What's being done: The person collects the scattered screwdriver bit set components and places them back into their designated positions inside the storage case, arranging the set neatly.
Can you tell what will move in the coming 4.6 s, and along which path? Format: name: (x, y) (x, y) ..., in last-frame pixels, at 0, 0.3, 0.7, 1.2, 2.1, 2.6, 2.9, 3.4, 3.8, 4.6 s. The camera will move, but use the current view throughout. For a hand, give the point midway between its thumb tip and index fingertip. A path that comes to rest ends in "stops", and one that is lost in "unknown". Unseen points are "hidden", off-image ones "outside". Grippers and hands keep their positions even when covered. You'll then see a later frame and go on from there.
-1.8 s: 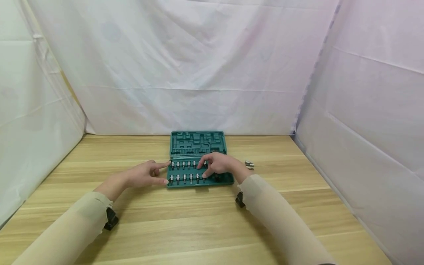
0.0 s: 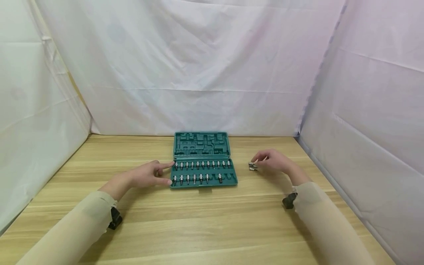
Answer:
silver screwdriver bit socket: (253, 166) (253, 165) (254, 166) (259, 167) (262, 164) (256, 161) (250, 161) (245, 157) (242, 154) (235, 155)
right hand: (256, 164) (258, 167) (258, 167) (263, 168) (265, 166) (259, 161) (253, 159) (245, 154) (243, 154) (235, 157)

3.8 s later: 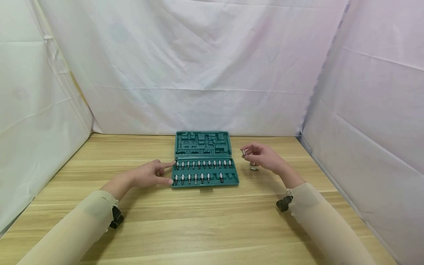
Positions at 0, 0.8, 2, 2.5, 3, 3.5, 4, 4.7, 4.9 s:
silver screwdriver bit socket: (243, 154) (237, 155) (215, 176) stops
right hand: (244, 153) (236, 157) (215, 178) (215, 177) (213, 174) stops

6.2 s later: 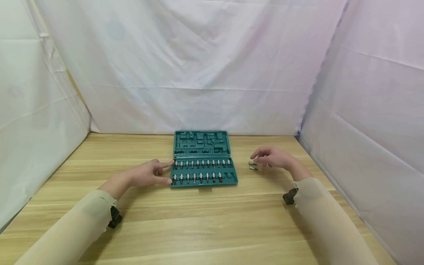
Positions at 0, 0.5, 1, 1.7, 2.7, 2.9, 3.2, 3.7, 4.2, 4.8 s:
silver screwdriver bit socket: (252, 163) (252, 163) (252, 162) (245, 150) (237, 157) (235, 161) (231, 166) (229, 171) (227, 174) (227, 175)
right hand: (255, 160) (253, 163) (252, 163) (244, 152) (238, 159) (237, 161) (233, 167) (229, 173) (227, 176) (225, 174)

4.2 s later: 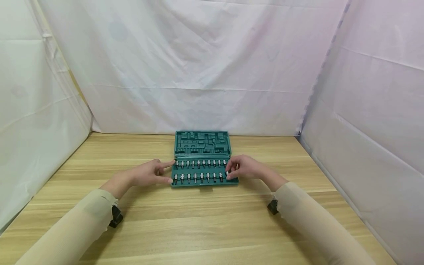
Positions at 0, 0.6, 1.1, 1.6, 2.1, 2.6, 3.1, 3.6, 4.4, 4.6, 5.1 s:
right hand: (228, 176) (226, 174) (225, 173) (225, 173) (224, 173) (224, 173) (226, 171) (245, 156) (254, 170) (254, 170) (252, 162)

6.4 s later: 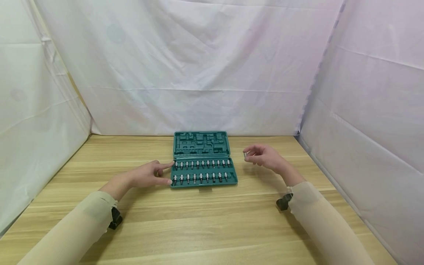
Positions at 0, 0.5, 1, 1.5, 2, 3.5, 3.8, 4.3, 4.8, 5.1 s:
silver screwdriver bit socket: (246, 156) (236, 165) (233, 170) (232, 173) stops
right hand: (246, 156) (237, 165) (234, 171) (232, 174) stops

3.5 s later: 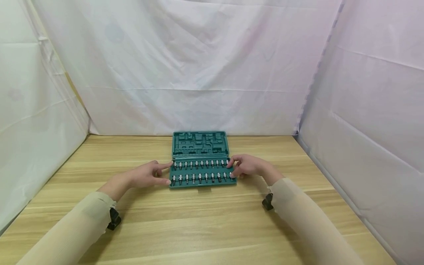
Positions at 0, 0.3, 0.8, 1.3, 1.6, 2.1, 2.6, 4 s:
right hand: (230, 173) (230, 173) (230, 173) (230, 173) (230, 173) (230, 173) (233, 169) (229, 127)

